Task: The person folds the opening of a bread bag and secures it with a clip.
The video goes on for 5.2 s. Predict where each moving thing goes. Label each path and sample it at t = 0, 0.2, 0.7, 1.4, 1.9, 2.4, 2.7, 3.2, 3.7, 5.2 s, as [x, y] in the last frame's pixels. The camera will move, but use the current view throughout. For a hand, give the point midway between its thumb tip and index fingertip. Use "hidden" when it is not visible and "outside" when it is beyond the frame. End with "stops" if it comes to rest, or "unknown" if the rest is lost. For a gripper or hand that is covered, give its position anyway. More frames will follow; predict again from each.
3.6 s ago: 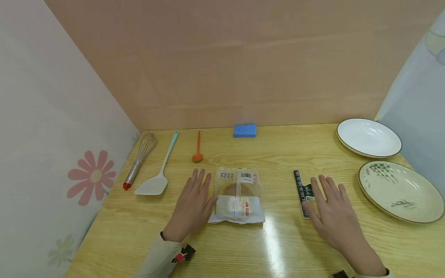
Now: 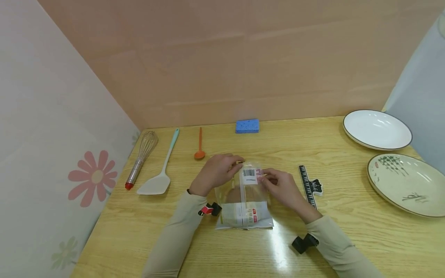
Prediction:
left hand: [247, 166] [248, 166] [256, 163] [255, 166] [255, 166] [256, 168] [259, 168] [257, 168] stops

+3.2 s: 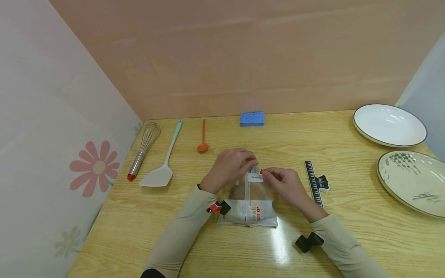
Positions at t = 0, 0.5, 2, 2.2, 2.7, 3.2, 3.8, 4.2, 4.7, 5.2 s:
right hand: [267, 175] [267, 175] [261, 169] [262, 172] [267, 177] [271, 182] [276, 187] [277, 188] [276, 185] [297, 171]

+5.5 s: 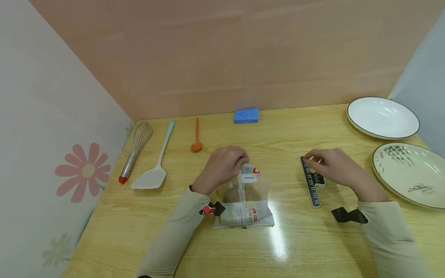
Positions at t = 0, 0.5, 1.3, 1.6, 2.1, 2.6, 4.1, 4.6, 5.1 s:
black piano-pattern clip: [312, 181] [312, 181] [310, 180] [309, 179] [305, 176] [303, 176] [288, 180] stops
right hand: [310, 162] [325, 169] [323, 177] [322, 174] [315, 168] [311, 167] [291, 171] [290, 171] [287, 171]

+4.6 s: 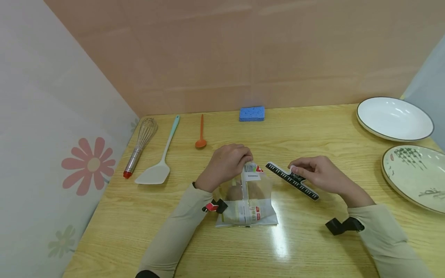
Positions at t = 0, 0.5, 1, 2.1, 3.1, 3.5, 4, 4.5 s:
black piano-pattern clip: [293, 179] [291, 181] [284, 184] [275, 183] [275, 183] [276, 183] [274, 181] [272, 180]
left hand: [256, 161] [256, 160] [256, 161] [259, 161] [237, 161] stops
right hand: [295, 171] [293, 171] [286, 174] [279, 173] [279, 173] [279, 173] [279, 171] [277, 169]

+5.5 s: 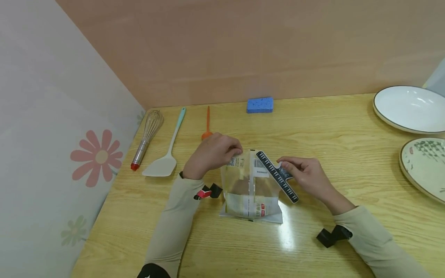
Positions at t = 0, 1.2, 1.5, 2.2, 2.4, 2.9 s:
black piano-pattern clip: [279, 175] [274, 171] [272, 168] stops
right hand: [286, 164] [280, 160] stops

